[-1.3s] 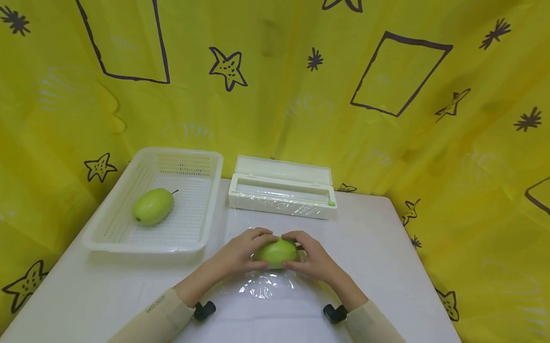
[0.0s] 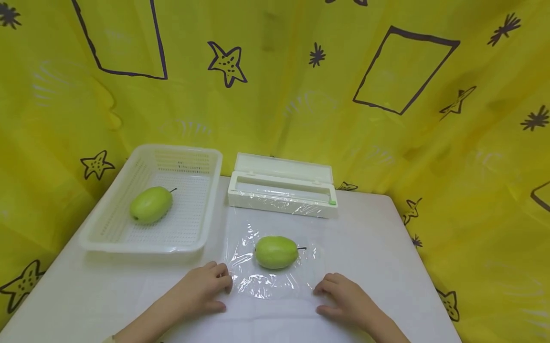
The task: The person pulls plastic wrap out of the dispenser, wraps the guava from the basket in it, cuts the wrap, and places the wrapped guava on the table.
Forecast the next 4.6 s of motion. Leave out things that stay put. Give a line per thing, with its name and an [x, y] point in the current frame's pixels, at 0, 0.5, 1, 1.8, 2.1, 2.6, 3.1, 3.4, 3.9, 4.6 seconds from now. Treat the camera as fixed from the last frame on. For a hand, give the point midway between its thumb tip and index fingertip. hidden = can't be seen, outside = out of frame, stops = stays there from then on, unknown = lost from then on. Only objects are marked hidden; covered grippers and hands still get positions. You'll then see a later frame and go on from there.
clear plastic wrap sheet: [275, 259] [275, 261] [277, 262] [276, 249] [277, 245] [277, 239] [273, 233] stops
left hand: [230, 303] [229, 296] [229, 293] [230, 274] [242, 269] [245, 262] [251, 251] [256, 249] [258, 250] [262, 272]
right hand: [320, 303] [323, 303] [324, 299] [333, 282] [334, 275] [329, 259] [311, 229] [306, 226] [292, 261] [288, 251]

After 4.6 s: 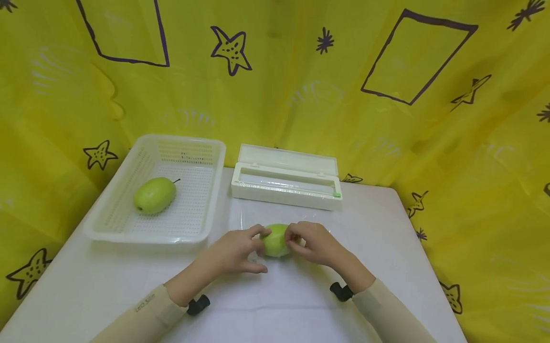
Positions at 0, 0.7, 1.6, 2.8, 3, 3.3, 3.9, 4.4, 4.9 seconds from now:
left hand: [266, 264] [257, 253] [273, 250] [271, 240] [273, 240] [271, 243] [291, 279] [289, 262] [285, 255]
right hand: [292, 244] [287, 236] [289, 242] [292, 247] [294, 243] [290, 240] [286, 237] stops

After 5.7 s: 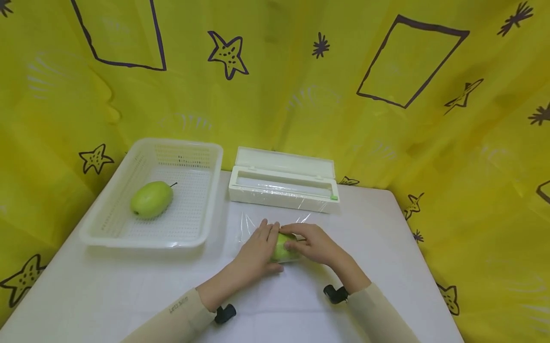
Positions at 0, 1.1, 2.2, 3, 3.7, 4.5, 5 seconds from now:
left hand: [285, 247] [283, 264] [277, 244] [279, 242] [281, 243] [287, 248] [286, 250]
right hand: [286, 236] [281, 242] [282, 243] [305, 246] [296, 238] [302, 249] [293, 245]

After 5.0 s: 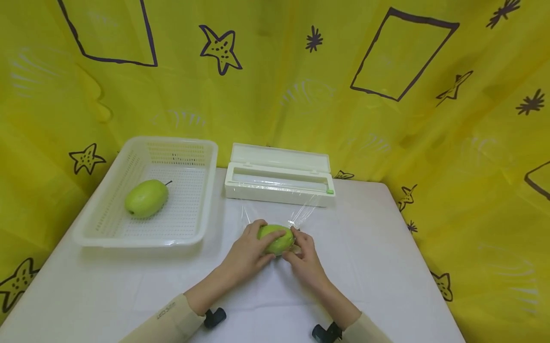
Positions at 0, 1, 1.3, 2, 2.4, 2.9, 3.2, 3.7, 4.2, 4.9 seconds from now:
green guava: [275, 239] [273, 239] [272, 237] [271, 235] [274, 233] [273, 231] stops
left hand: [283, 245] [278, 239] [276, 230] [267, 216] [279, 233] [278, 236] [276, 230] [255, 219] [258, 228] [261, 220]
right hand: [291, 240] [280, 238] [279, 240] [281, 238] [281, 233] stops

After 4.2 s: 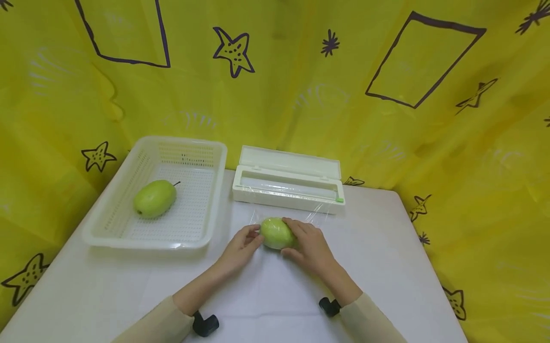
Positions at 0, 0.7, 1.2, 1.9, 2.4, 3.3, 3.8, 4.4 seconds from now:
green guava: [278, 232] [279, 233] [276, 235] [280, 232] [277, 225] [276, 213] stops
clear plastic wrap sheet: [281, 221] [282, 222] [281, 223] [283, 220] [279, 216] [278, 209] stops
left hand: [265, 234] [269, 225] [263, 215] [278, 231] [276, 225] [276, 212] stops
right hand: [286, 236] [286, 237] [283, 240] [284, 235] [285, 228] [287, 218] [287, 214] [290, 212]

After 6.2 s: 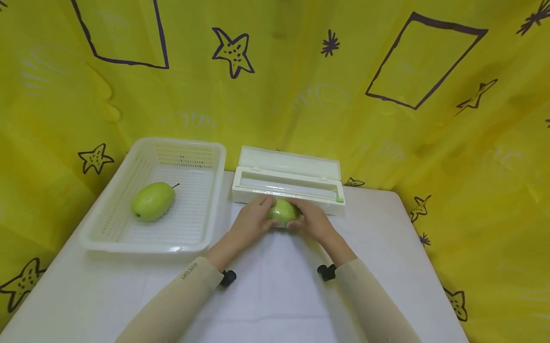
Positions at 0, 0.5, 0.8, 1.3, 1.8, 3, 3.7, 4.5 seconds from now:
left hand: [281, 214] [280, 214] [280, 208] [281, 208] [283, 215] [280, 225] [283, 209] [278, 212]
right hand: [290, 214] [290, 214] [288, 214] [295, 211] [332, 209] [303, 231] [292, 214] [289, 214]

